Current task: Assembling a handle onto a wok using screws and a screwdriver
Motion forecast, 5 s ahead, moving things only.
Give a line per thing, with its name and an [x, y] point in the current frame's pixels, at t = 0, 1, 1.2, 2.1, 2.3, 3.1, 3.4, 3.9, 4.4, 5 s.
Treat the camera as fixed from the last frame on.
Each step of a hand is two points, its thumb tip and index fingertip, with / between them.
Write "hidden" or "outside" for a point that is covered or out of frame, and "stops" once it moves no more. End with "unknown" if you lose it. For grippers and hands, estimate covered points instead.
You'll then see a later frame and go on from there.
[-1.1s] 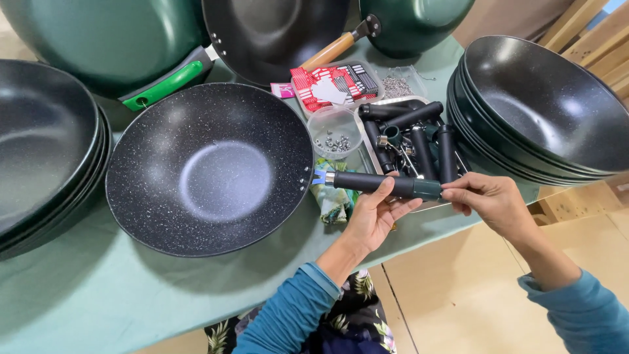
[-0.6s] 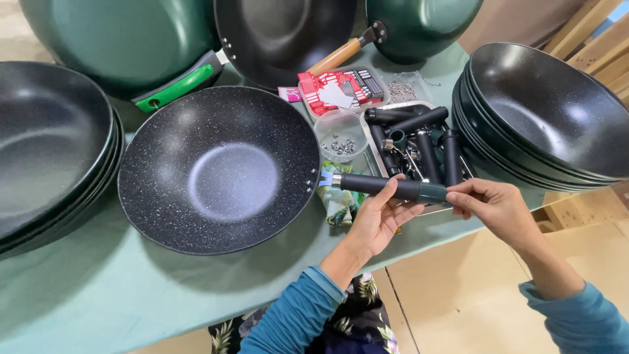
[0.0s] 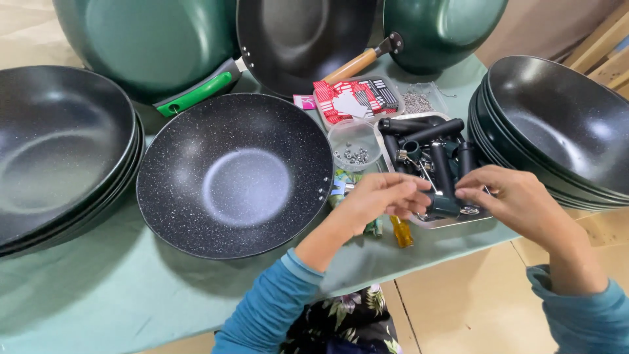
black-and-white striped tag: hidden hidden hidden hidden hidden hidden hidden [376, 102] [285, 208] [270, 254]
short metal bead chain: hidden hidden hidden [388, 85] [391, 84] [401, 95] [403, 93] [451, 125] [374, 217] hidden
left hand: [416, 186]/[430, 187] [392, 116]/[392, 116] [391, 118]/[391, 118] [382, 84]/[384, 86] [387, 83]/[388, 82] [345, 116]/[348, 117] [354, 112]/[357, 111] [393, 87]/[386, 87] [300, 192]/[296, 186] [246, 255]/[238, 248]
right hand: [459, 194]/[459, 193] [404, 111]/[409, 114] [404, 110]/[409, 112] [388, 85]/[387, 88] [396, 84]/[395, 87] [404, 96]/[401, 84] [407, 92]/[406, 80] [462, 108]/[464, 102] [386, 212]/[382, 201] [303, 239]/[301, 236]

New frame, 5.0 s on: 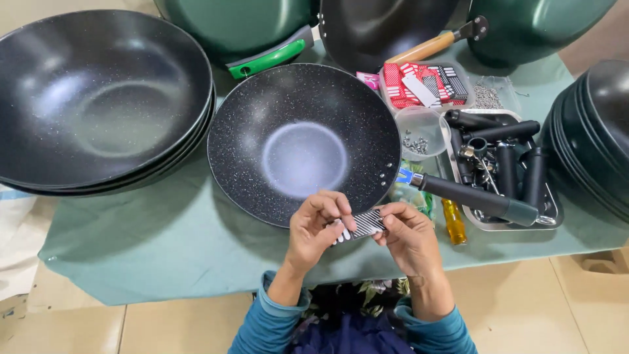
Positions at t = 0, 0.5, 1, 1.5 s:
black-and-white striped tag: [358, 226] [362, 243] [372, 250] [367, 244]
left hand: [343, 224]/[335, 216] [364, 250]/[370, 214] [385, 252]/[385, 230] [387, 246]/[381, 248]
right hand: [385, 217]/[382, 214] [385, 231]/[376, 229] [419, 214]/[418, 209] [414, 220]/[413, 217]

